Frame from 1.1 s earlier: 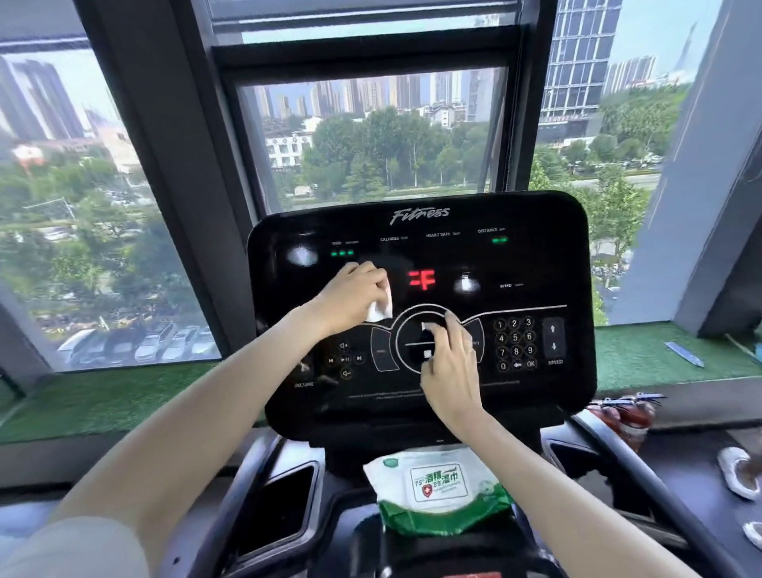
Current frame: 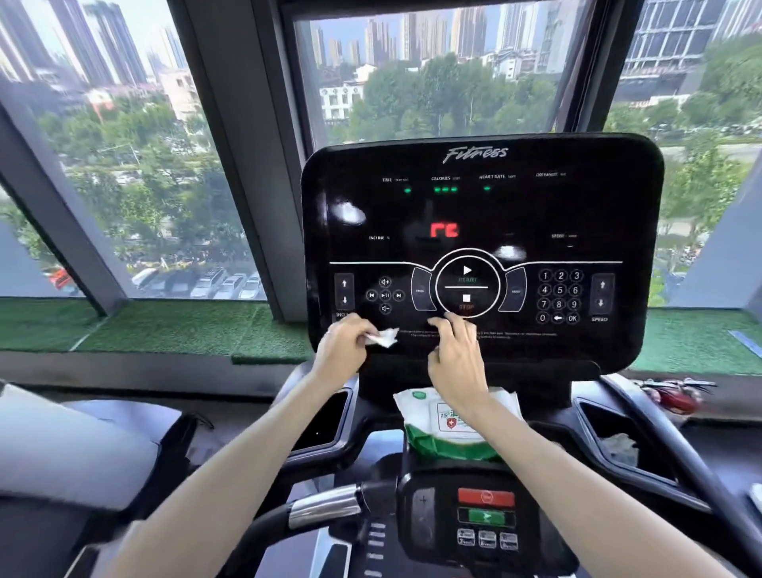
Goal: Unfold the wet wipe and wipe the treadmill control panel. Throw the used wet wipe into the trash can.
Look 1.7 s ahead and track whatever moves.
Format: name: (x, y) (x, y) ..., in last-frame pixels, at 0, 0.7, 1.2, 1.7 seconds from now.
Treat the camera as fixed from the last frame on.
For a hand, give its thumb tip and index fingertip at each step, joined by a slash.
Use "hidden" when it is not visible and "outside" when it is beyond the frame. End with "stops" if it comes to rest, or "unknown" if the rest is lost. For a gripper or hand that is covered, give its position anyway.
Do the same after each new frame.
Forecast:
white wet wipe: (383, 338) (470, 340) (612, 454) hidden
left hand: (354, 339)/(374, 336) (454, 339)/(467, 330) (593, 445)/(617, 433) outside
right hand: (444, 356)/(435, 325) (504, 355)/(497, 336) (645, 475)/(650, 470) unknown

